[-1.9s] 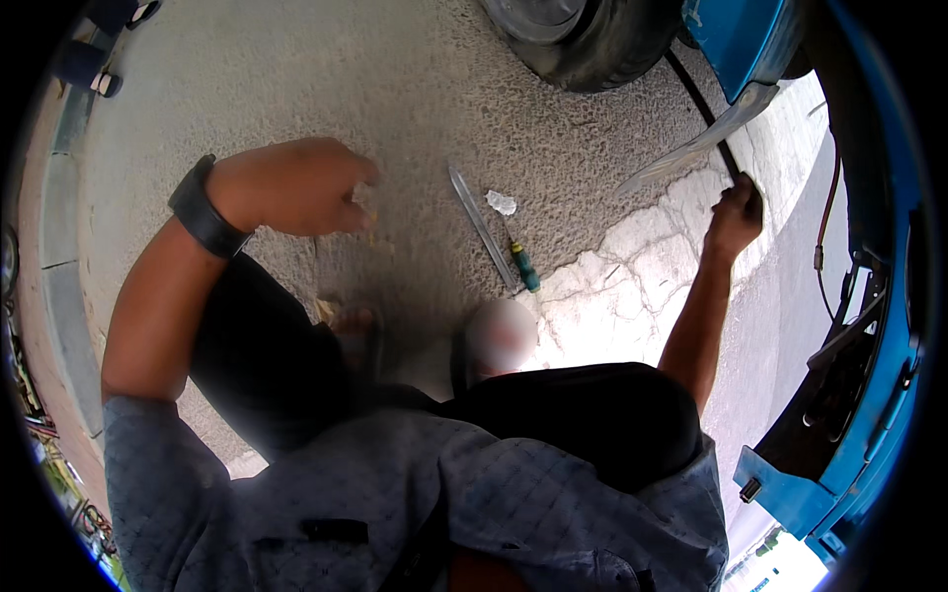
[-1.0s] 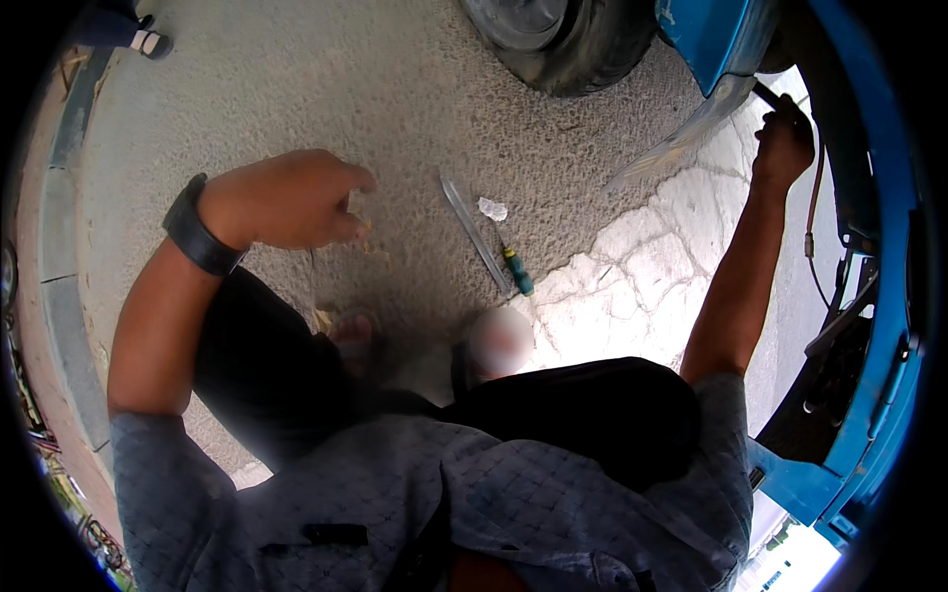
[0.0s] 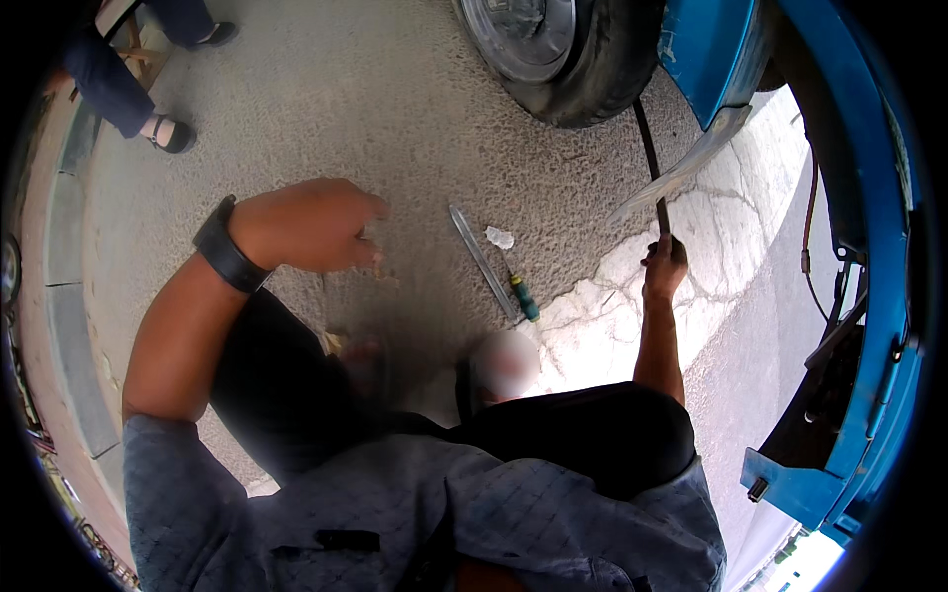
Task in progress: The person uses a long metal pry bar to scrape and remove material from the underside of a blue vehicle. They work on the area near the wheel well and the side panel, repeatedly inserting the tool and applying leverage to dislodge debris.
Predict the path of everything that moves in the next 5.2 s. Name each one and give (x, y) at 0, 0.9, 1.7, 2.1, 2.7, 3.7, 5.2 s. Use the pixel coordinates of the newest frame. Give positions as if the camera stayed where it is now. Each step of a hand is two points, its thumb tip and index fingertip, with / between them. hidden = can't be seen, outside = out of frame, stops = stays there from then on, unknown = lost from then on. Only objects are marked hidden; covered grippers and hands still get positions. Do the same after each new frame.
long dark metal bar: (653, 166) (741, 144) (750, 127) (660, 156) (656, 165) (759, 108) (693, 152)
right hand: (669, 233)/(658, 236) (759, 141)/(744, 143) (764, 133)/(755, 129) (679, 213)/(675, 212) (679, 228)/(671, 228) (776, 117)/(766, 119) (718, 206)/(713, 209)

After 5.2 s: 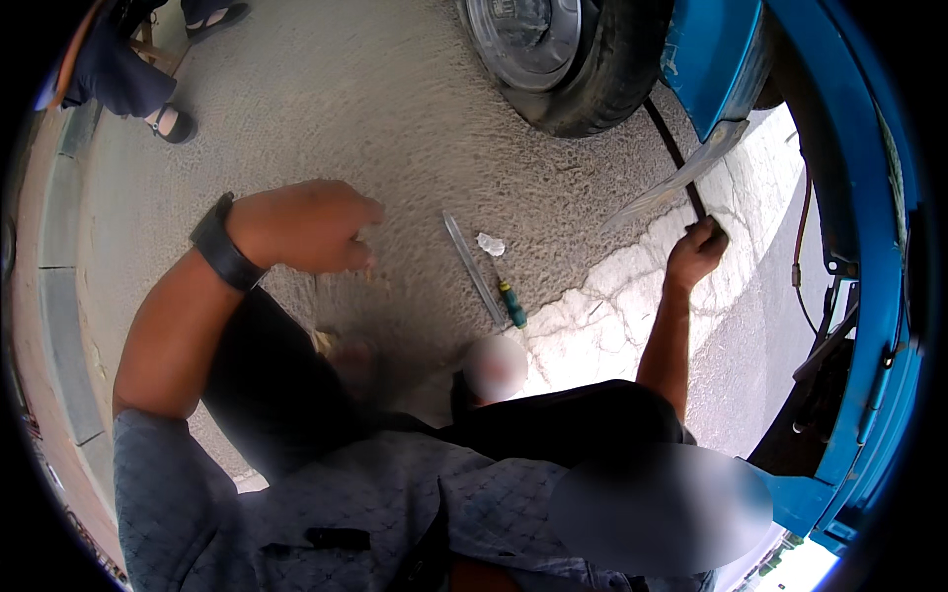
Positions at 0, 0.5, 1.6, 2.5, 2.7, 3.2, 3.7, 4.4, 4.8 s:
long dark metal bar: (678, 160) (747, 117) (658, 176) (747, 126) (688, 150) (749, 129) (683, 151) (706, 144) (643, 181)
right hand: (702, 213)/(698, 215) (762, 128)/(752, 127) (679, 227)/(675, 226) (759, 132)/(751, 133) (718, 200)/(718, 200) (763, 134)/(754, 141) (715, 194)/(710, 196) (735, 177)/(728, 178) (669, 242)/(664, 243)

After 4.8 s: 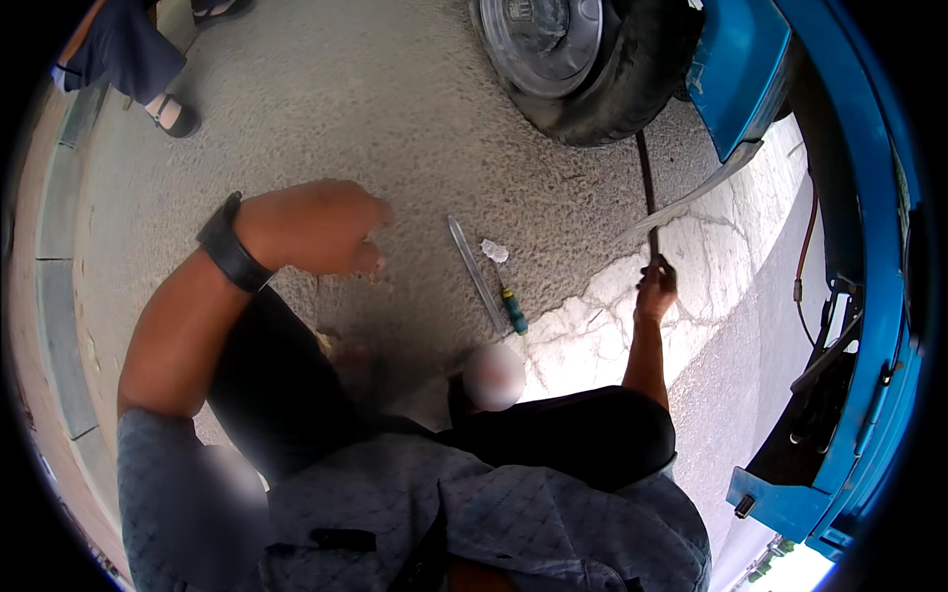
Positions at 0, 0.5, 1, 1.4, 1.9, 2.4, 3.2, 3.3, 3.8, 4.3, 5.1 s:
long dark metal bar: (649, 194) (754, 150) (742, 169) (646, 192) (752, 153) (744, 161) (769, 133) (746, 168) (743, 168) (647, 184) (649, 190)
right hand: (672, 255)/(667, 256) (762, 155)/(755, 155) (749, 176)/(740, 175) (668, 258)/(663, 259) (762, 161)/(753, 166) (759, 175)/(751, 174) (778, 140)/(767, 146) (757, 180)/(748, 184) (763, 177)/(750, 183) (665, 245)/(658, 245) (656, 245)/(645, 257)

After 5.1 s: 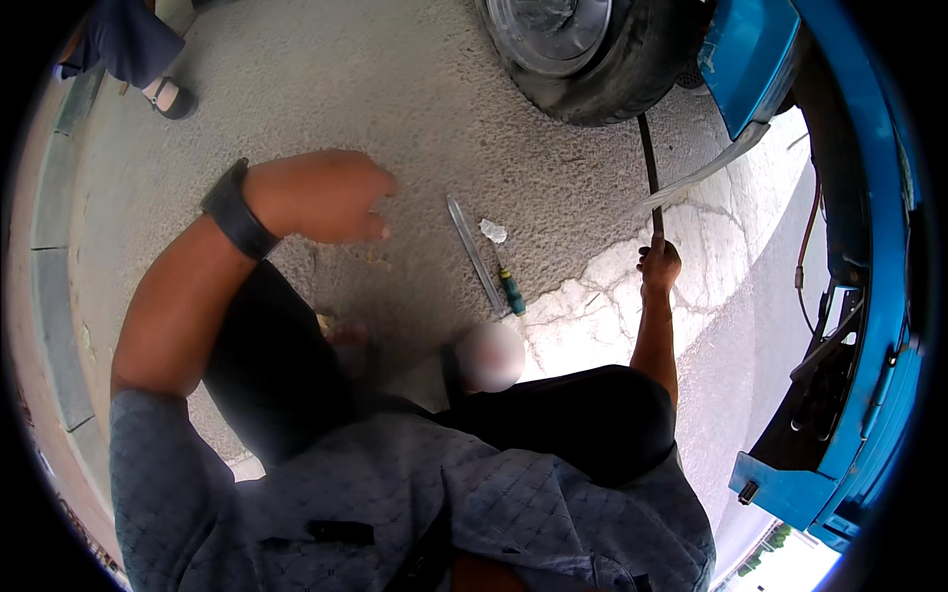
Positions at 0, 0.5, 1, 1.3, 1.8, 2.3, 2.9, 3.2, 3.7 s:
green-handled screwdriver: (507, 278) (507, 278) (506, 275) (502, 282) (485, 283) (518, 280) (508, 173) (519, 142) (481, 209)
flat silver tire lever: (474, 253) (474, 253) (474, 253) (474, 253) (471, 250) (486, 262) (471, 158) (488, 119) (458, 185)
left hand: (377, 231)/(389, 189) (350, 227)/(367, 181) (312, 224)/(324, 180) (304, 221)/(317, 178) (285, 224)/(301, 180) (314, 244)/(337, 194) (391, 274)/(401, 239) (361, 258)/(379, 219) (402, 118)/(421, 70)
right hand: (658, 231)/(646, 243) (574, 271)/(587, 267) (504, 292)/(519, 277) (503, 293)/(516, 283) (490, 298)/(504, 287) (537, 303)/(535, 293) (556, 228)/(564, 216) (535, 194)/(556, 181) (482, 240)/(490, 230)

